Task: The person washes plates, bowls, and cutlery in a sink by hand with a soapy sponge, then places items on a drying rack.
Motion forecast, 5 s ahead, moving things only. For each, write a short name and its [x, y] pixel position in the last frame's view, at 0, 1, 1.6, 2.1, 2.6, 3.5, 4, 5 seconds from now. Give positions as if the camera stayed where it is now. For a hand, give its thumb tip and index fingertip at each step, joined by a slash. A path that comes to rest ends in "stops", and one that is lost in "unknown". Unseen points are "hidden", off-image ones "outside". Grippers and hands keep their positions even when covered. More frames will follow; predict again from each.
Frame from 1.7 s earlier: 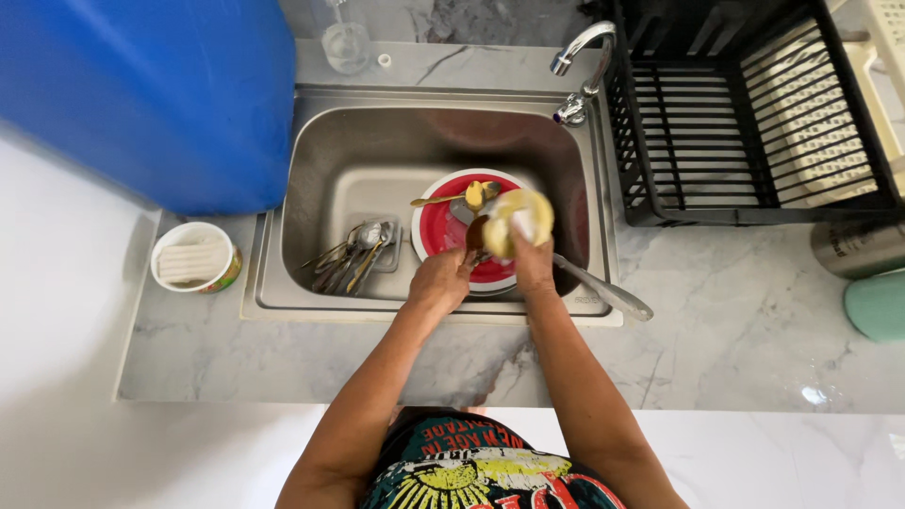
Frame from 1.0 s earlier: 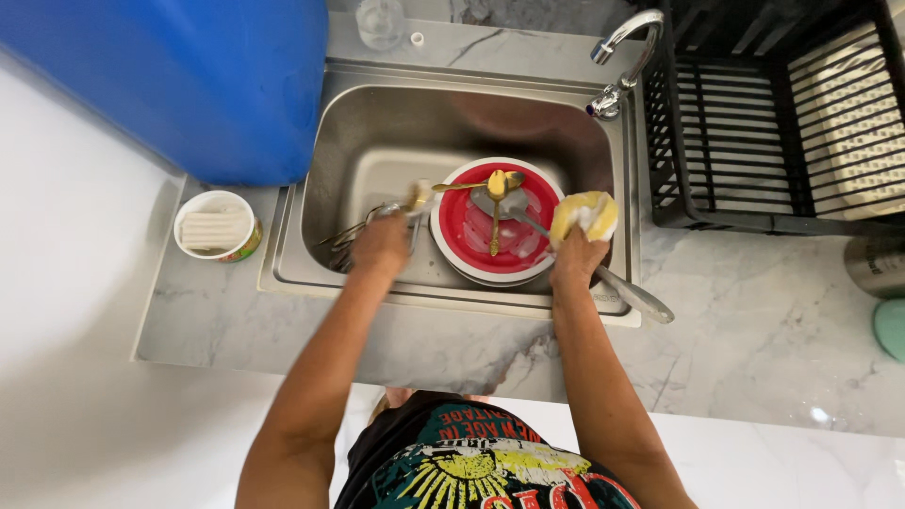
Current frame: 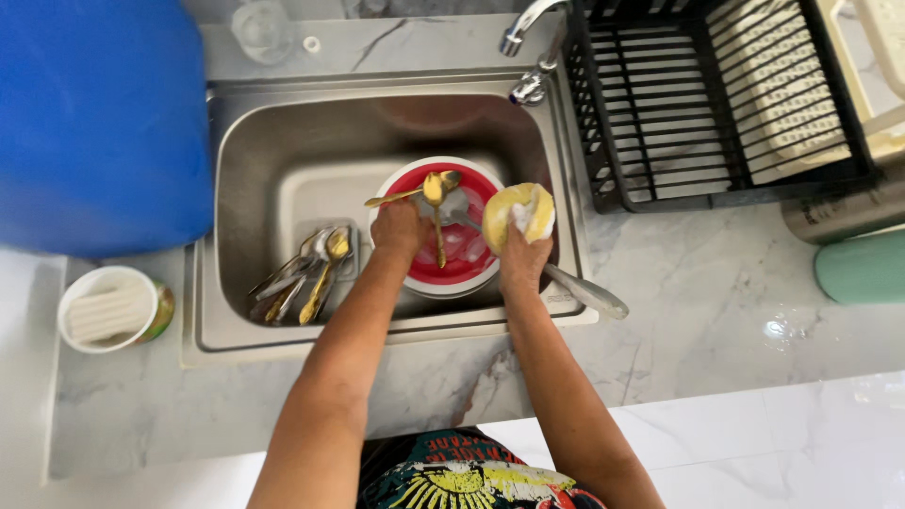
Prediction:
yellow soapy sponge: [518, 216] [499, 209] [497, 210] [498, 207] [483, 234] [483, 158] [445, 153] [438, 188]
pair of gold spoons: [428, 195] [436, 198] [430, 248] [375, 249] [317, 258] [310, 276] stops
long steel slotted spatula: [526, 259] [526, 259] [526, 259] [526, 259] [526, 259] [387, 280] [393, 330] [362, 282]
left hand: [422, 227]/[418, 223] [422, 223]/[425, 223] [425, 284]/[430, 292] [365, 279]/[366, 269] [302, 291]/[303, 276] [394, 240]/[406, 224] [409, 282]/[423, 260] [381, 293]/[377, 266]
right hand: [515, 211]/[534, 209] [495, 216]/[510, 213] [485, 211]/[509, 196] [478, 220]/[504, 206] [490, 265]/[501, 243] [441, 215]/[494, 170] [437, 162]/[434, 131] [449, 217]/[474, 169]

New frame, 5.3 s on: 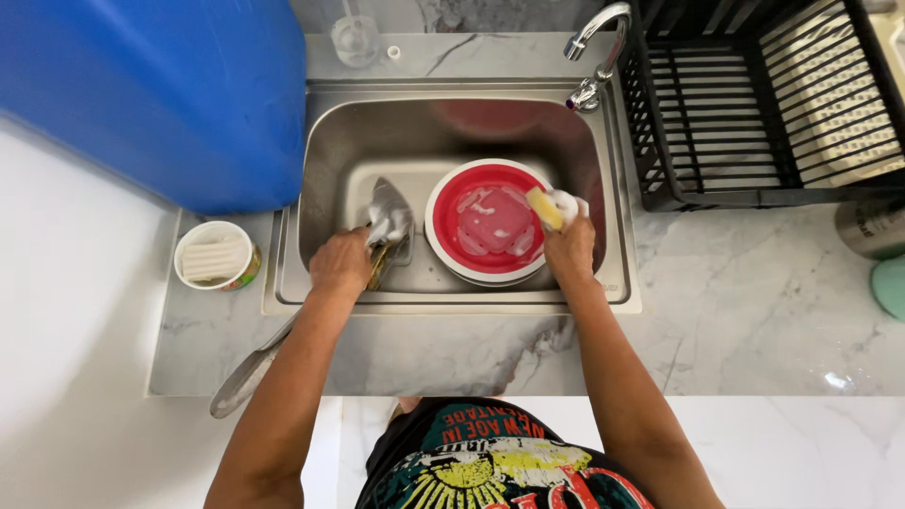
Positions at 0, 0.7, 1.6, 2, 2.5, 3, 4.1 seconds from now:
yellow soapy sponge: [550, 209] [549, 218] [536, 234] [541, 228] [548, 209] [546, 208] [537, 231]
clear plastic lid with red seal: [493, 219] [493, 219] [493, 219] [504, 199] [504, 208] [367, 149] [341, 221]
left hand: [375, 254]/[374, 241] [353, 276]/[353, 259] [473, 250]/[476, 227] [509, 257]/[484, 211] [521, 221]/[485, 199] [380, 213]/[347, 138] [460, 233]/[424, 207]
right hand: [540, 228]/[562, 205] [546, 228]/[561, 216] [536, 256]/[564, 235] [534, 245]/[560, 236] [539, 225]/[565, 213] [544, 225]/[560, 209] [538, 242]/[550, 237]

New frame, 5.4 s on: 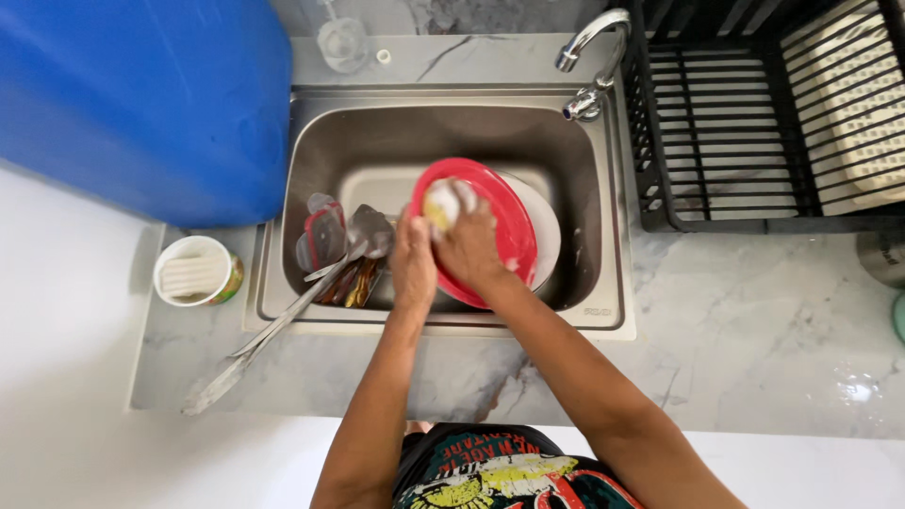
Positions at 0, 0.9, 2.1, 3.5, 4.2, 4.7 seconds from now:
yellow soapy sponge: [445, 206] [493, 219] [791, 277] [477, 166] [410, 176] [509, 166]
red plastic plate: [475, 232] [397, 230] [574, 311] [659, 325] stops
large white shallow bowl: [520, 232] [520, 232] [520, 232] [455, 208] [438, 228] [388, 198]
left hand: [417, 219]/[413, 205] [319, 231]/[323, 212] [521, 291]/[518, 273] [399, 202]/[390, 192] [369, 221]/[391, 218] [321, 222]/[335, 214]
right hand: [431, 232]/[438, 199] [478, 242]/[492, 202] [753, 323]/[764, 325] [459, 193]/[489, 166] [403, 209]/[394, 168] [481, 176]/[527, 165]

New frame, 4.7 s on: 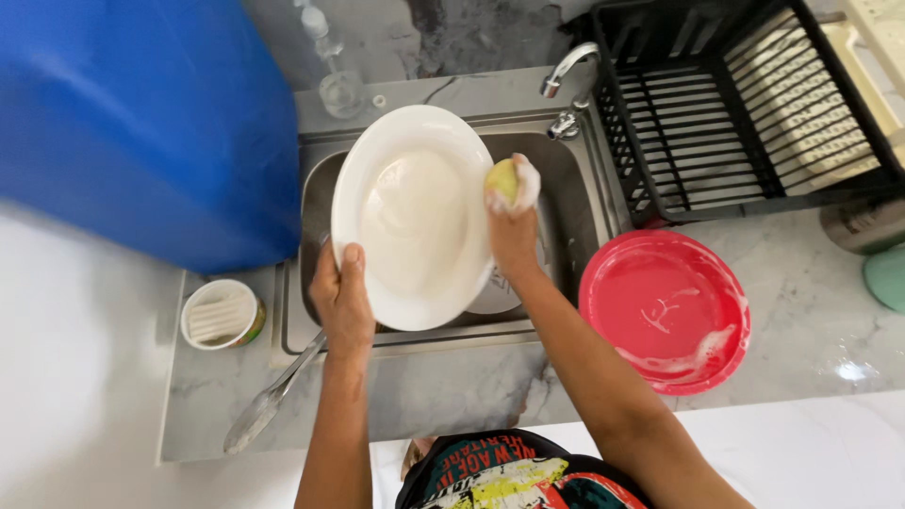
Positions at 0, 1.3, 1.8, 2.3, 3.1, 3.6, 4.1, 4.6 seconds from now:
yellow soapy sponge: [508, 182] [542, 282] outside [902, 332] [686, 293] [495, 244] [405, 269] [397, 228]
large white shallow bowl: [414, 218] [441, 193] [637, 346] [664, 322] stops
white plate with purple floral design: [495, 287] [495, 287] [495, 287] [495, 287] [487, 255] [464, 243] [413, 212] [406, 216]
left hand: [351, 248]/[360, 240] [401, 276]/[370, 287] [620, 422]/[628, 424] [662, 405]/[675, 402] [457, 281]/[419, 246] [440, 252]/[428, 248] [357, 217]/[362, 208] [350, 214]/[355, 192]
right hand: [484, 194]/[523, 180] [531, 300]/[550, 279] outside [886, 362]/outside [675, 335]/[722, 298] [491, 261]/[499, 235] [405, 294]/[393, 260] [393, 254]/[378, 224]

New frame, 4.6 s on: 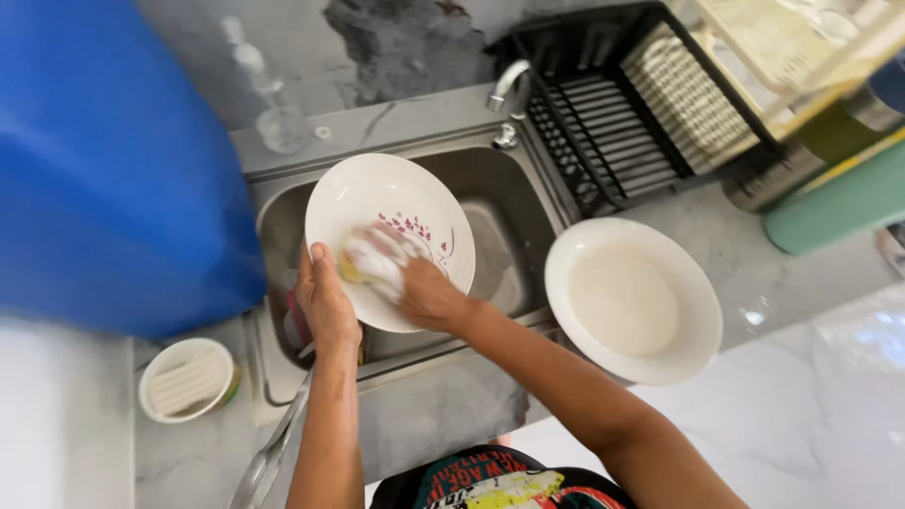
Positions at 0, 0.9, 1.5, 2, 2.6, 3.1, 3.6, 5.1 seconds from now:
yellow soapy sponge: [369, 259] [465, 169] [482, 227] [882, 266] [721, 236] [571, 296] [559, 289] [394, 288]
white plate with purple floral design: [390, 242] [431, 271] [403, 233] [619, 319] [630, 296] stops
clear glass plate: [474, 252] [474, 252] [474, 252] [474, 252] [474, 252] [474, 252] [465, 248] [409, 259]
left hand: [325, 251]/[323, 229] [348, 260]/[371, 250] [369, 272]/[368, 258] [612, 382]/[641, 380] [523, 275]/[531, 255] [428, 289]/[378, 287] [439, 272]/[421, 276] [365, 297]/[367, 283]
right hand: [368, 285]/[349, 257] [462, 203]/[454, 162] [478, 251]/[490, 218] outside [712, 269]/[743, 228] [576, 327]/[579, 288] [560, 317]/[566, 287] [400, 310]/[391, 281]

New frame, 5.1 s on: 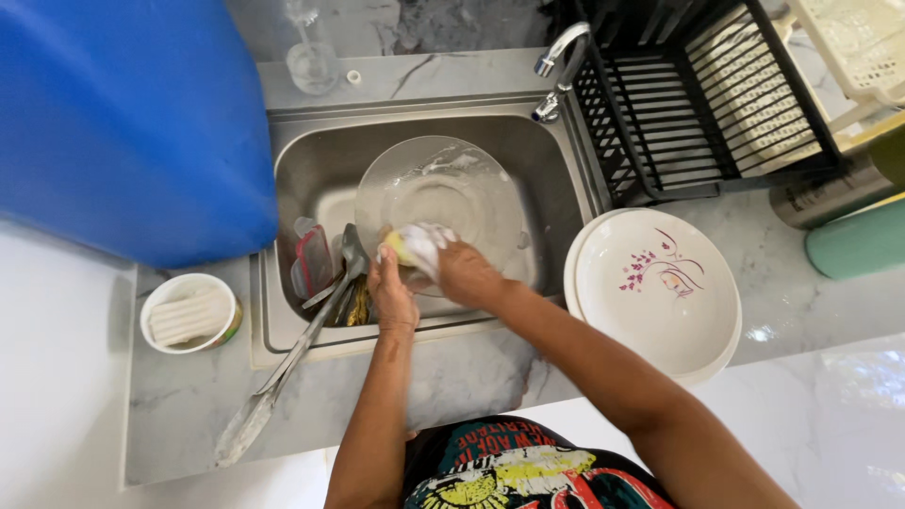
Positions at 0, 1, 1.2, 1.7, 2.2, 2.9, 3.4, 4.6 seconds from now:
yellow soapy sponge: [412, 247] [440, 175] [416, 240] [470, 187] [490, 205] [485, 233] [431, 263] [484, 223]
clear glass plate: [438, 215] [441, 242] [427, 241] [460, 234] [457, 224] [459, 231] [461, 234] [565, 226]
left hand: [381, 252]/[384, 239] [403, 244]/[411, 229] [386, 234]/[385, 221] [400, 241]/[401, 228] [395, 244]/[397, 234] [392, 242]/[398, 234] [386, 251]/[391, 239] [411, 255]/[405, 229]
right hand: [415, 271]/[410, 240] [442, 230]/[453, 213] [427, 273]/[418, 248] [484, 232]/[488, 215] [491, 228]/[483, 200] [498, 273]/[503, 254] [442, 296]/[432, 270] [485, 243]/[460, 240]

